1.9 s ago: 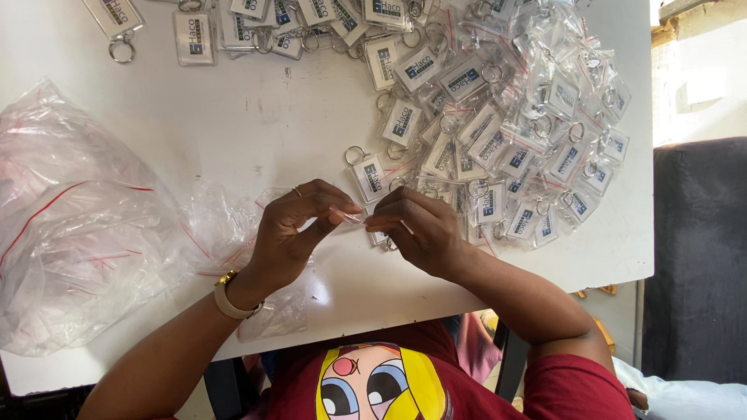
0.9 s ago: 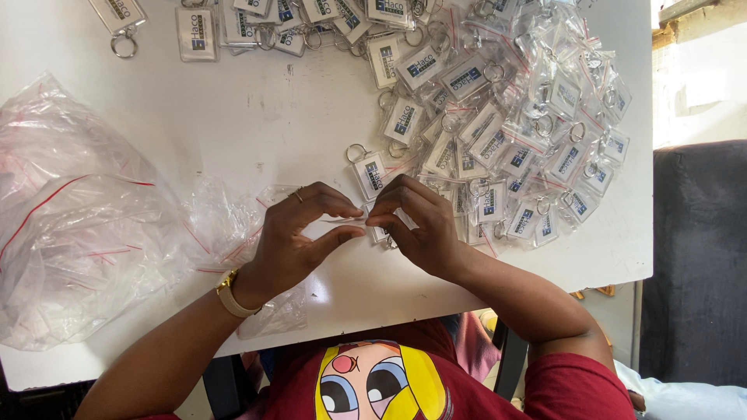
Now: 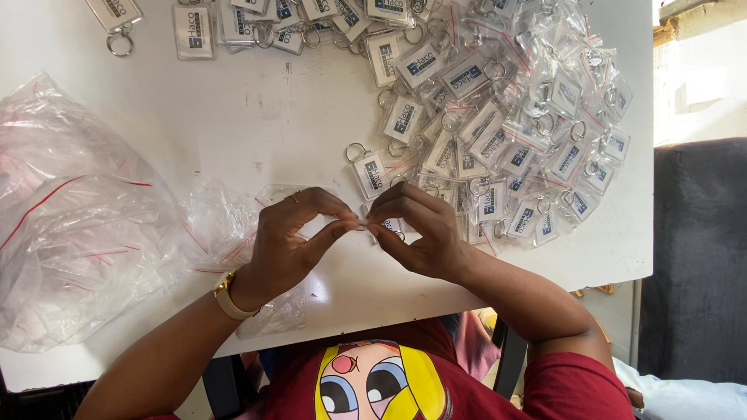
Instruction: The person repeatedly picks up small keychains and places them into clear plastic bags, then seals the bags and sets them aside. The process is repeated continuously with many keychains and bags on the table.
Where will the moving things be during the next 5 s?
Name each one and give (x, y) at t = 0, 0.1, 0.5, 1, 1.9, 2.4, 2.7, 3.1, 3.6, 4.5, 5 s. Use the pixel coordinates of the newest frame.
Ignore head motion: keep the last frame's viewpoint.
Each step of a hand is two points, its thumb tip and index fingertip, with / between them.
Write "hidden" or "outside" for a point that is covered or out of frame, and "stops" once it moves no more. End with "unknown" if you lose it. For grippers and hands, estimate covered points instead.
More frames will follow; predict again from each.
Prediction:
keychain in small clear zip bag: (362, 223) (362, 220) (364, 218) (416, 222) hidden hidden hidden hidden hidden hidden hidden
acrylic logo keychain: (372, 175) (372, 175) (372, 175) (372, 175) (372, 175) (372, 175) (372, 175) (372, 175) (356, 189) (401, 219) (399, 205)
acrylic logo keychain: (386, 226) (386, 226) (386, 226) (386, 226) (386, 226) (386, 226) (371, 239) (374, 254) (373, 245) hidden hidden
small clear zip bag: hidden hidden hidden hidden hidden hidden (296, 202) (255, 205) (280, 200) (319, 191) (338, 202)
left hand: (349, 217)/(352, 223) (346, 217)/(349, 224) (347, 217)/(346, 219) (355, 215)/(356, 212) (321, 187)/(319, 169) (280, 243)/(275, 230) (293, 200)/(287, 200) (264, 203)/(270, 201) (291, 213)/(291, 185) (340, 209)/(320, 168) (351, 225)/(341, 209)
right hand: (367, 225)/(372, 226) (370, 222)/(375, 223) (377, 223)/(379, 223) (421, 223)/(420, 221) (363, 230)/(372, 200) (363, 235)/(352, 197) (358, 239)/(381, 212) (367, 240)/(372, 236) (384, 206)/(337, 186) (382, 228)/(376, 195) (359, 230)/(367, 207)

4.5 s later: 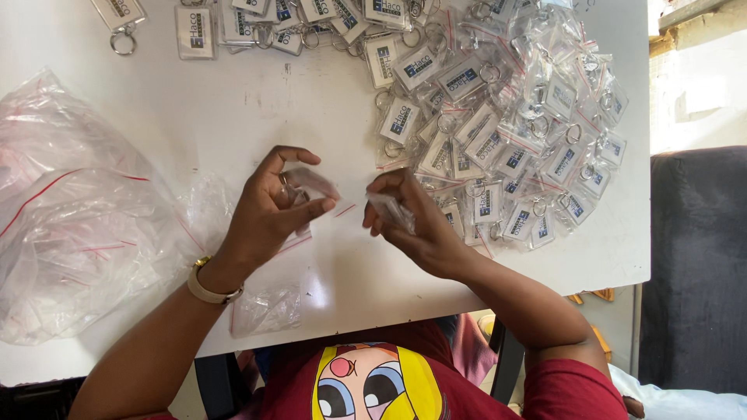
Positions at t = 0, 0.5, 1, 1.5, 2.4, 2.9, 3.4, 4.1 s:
acrylic logo keychain: (390, 211) (389, 199) (403, 192) (383, 202) (350, 212) (352, 202) (340, 178) (340, 191)
acrylic logo keychain: hidden hidden hidden hidden (387, 238) (386, 224) (384, 210) (393, 209)
small clear zip bag: (313, 187) (333, 198) (352, 201) (357, 188) (346, 185) (339, 175) (340, 181) (340, 197)
left hand: (333, 204)/(315, 164) (345, 221)/(336, 205) (363, 235)/(353, 221) (344, 211)/(345, 211) (323, 198)/(329, 201) (332, 206)/(335, 209) (335, 203)/(335, 207) (343, 217)/(342, 220)
right hand: (375, 224)/(369, 192) (353, 226)/(361, 204) (362, 223)/(378, 195) (354, 232)/(365, 208) (359, 238)/(368, 246) (353, 230)/(359, 232) (358, 228)/(354, 208) (363, 217)/(359, 214)

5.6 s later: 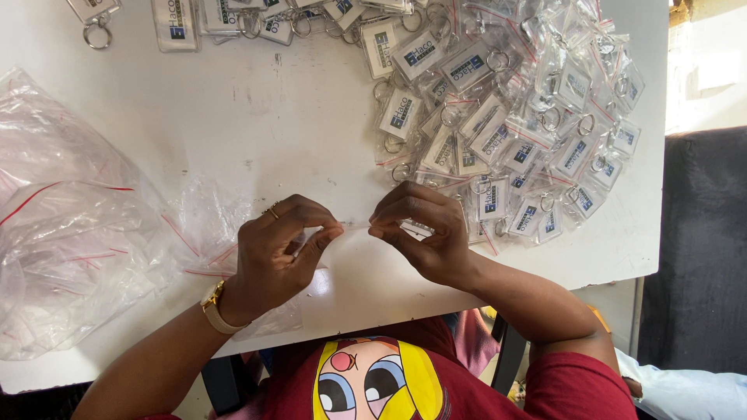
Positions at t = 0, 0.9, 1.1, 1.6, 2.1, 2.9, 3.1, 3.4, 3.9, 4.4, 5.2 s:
acrylic logo keychain: (356, 228) (361, 228) (363, 231) (421, 189) (437, 163) (382, 170) stops
acrylic logo keychain: (416, 231) hidden hidden hidden hidden hidden (392, 242) (396, 237) (397, 233) (397, 218) (363, 225)
small clear zip bag: (356, 225) (361, 225) (363, 229) (418, 186) (437, 155) (380, 156) stops
small clear zip bag: hidden hidden hidden hidden hidden (339, 218) (355, 237) (356, 238) (346, 232) (335, 228) (343, 225)
left hand: (323, 222)/(334, 232) (348, 232)/(349, 235) (355, 243)/(357, 247) (343, 234)/(347, 231) (344, 232)/(349, 236) (312, 207)/(322, 182) (356, 244)/(352, 222) (357, 240)/(349, 236) (352, 237)/(347, 231) (332, 218)/(341, 223) (341, 221)/(343, 220)
right hand: (368, 227)/(374, 227) (370, 229)/(372, 231) (366, 240)/(370, 244) (439, 175)/(437, 175) (483, 146)/(502, 130) (359, 227)/(364, 226) (351, 251)/(365, 249) (353, 244)/(363, 241) (361, 239)/(365, 238) (390, 230)/(396, 210) (377, 222)/(365, 221)

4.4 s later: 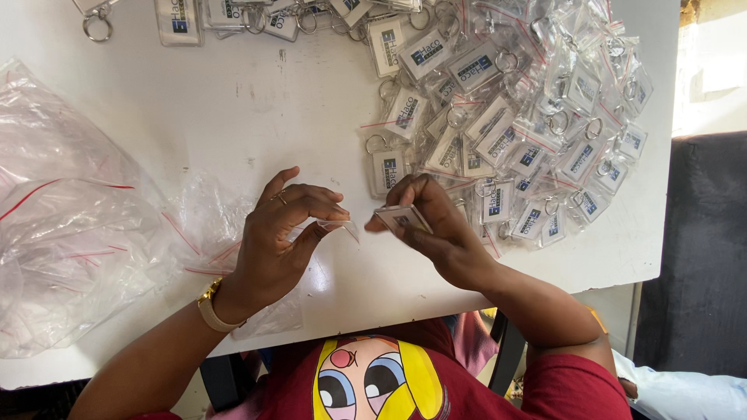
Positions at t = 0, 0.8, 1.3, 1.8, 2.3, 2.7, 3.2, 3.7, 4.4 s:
acrylic logo keychain: (403, 219) (368, 225) (357, 224) (355, 234) (342, 227) (346, 228) (352, 231) (349, 232) (349, 226)
small clear zip bag: (340, 228) (347, 225) (355, 225) (358, 235) (350, 230) (352, 230) (356, 232) (351, 238) (358, 225)
left hand: (336, 217)/(345, 223) (346, 220)/(348, 219) (356, 231)/(358, 224) (358, 235)/(362, 231) (345, 225)/(351, 224) (343, 223)/(349, 220) (351, 229)/(364, 230) (345, 233)/(360, 231) (355, 234)/(361, 226)
right hand: (395, 230)/(402, 211) (382, 223)/(370, 221) (376, 226)/(368, 223) (367, 232)/(372, 235) (374, 227)/(375, 232) (381, 231)/(382, 223) (380, 225)/(385, 228) (362, 243)/(354, 233) (400, 213)/(393, 210)

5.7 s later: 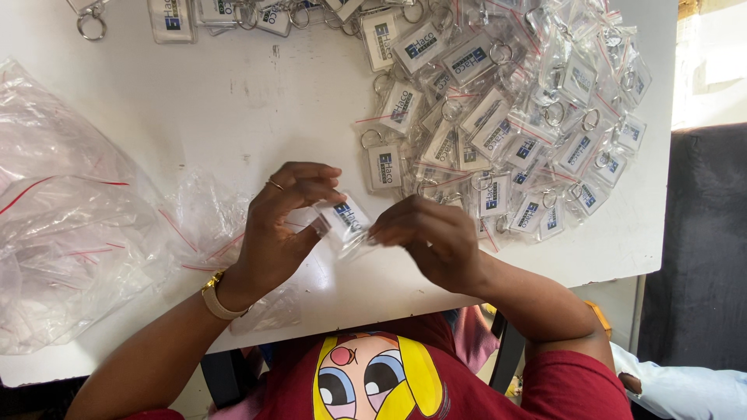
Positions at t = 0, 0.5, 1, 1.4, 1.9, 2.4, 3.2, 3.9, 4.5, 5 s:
acrylic logo keychain: (345, 218) (355, 217) (582, 80) (491, 90) (498, 131) (483, 138) stops
small clear zip bag: (349, 228) (368, 213) (598, 83) (493, 101) (499, 135) (484, 143) stops
bunch of small empty zip bags: (214, 220) (214, 220) (214, 220) (214, 220) (214, 220) (214, 220) (214, 220) (321, 254) (327, 242) (327, 242)
left hand: (340, 213)/(343, 202) (344, 225)/(342, 229) (336, 206)/(342, 205) (333, 203)/(340, 202) (329, 198)/(337, 198) (246, 252)/(209, 208) (183, 318)/(149, 326) (326, 307)/(267, 216) (243, 155)/(192, 118) (229, 157)/(220, 153)
right hand: (381, 234)/(374, 240) (384, 211)/(392, 210) (627, 101)/(625, 111) (516, 113)/(507, 115) (556, 150)/(526, 156) (522, 171)/(513, 177) (418, 199)/(405, 206) (367, 232)/(356, 239) (304, 136)/(296, 142) unknown

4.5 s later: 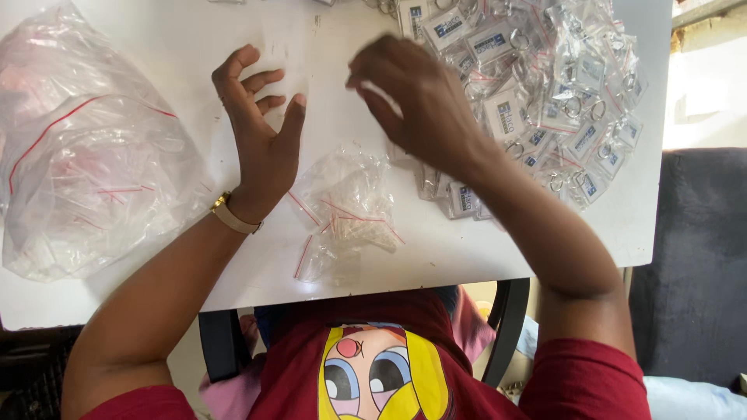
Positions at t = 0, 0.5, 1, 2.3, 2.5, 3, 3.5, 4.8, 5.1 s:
bunch of small empty zip bags: (348, 204) (348, 204) (348, 204) (348, 204) (348, 204) (371, 196) (389, 157) stops
acrylic logo keychain: hidden hidden hidden (359, 89) (382, 94) (419, 138) (415, 142) (430, 116) (419, 126)
handful of acrylic logo keychains: hidden hidden hidden (316, 81) (313, 98) stops
small clear zip bag: hidden hidden hidden hidden hidden hidden (339, 143) (362, 117) (362, 138)
left hand: (298, 96)/(256, 54) (282, 98)/(272, 96) (237, 83)/(230, 77) (314, 125)/(309, 113) (372, 244)/(392, 169) (360, 209)/(356, 155) (341, 130)/(335, 130) (351, 138)/(345, 144) (352, 148)/(353, 153)

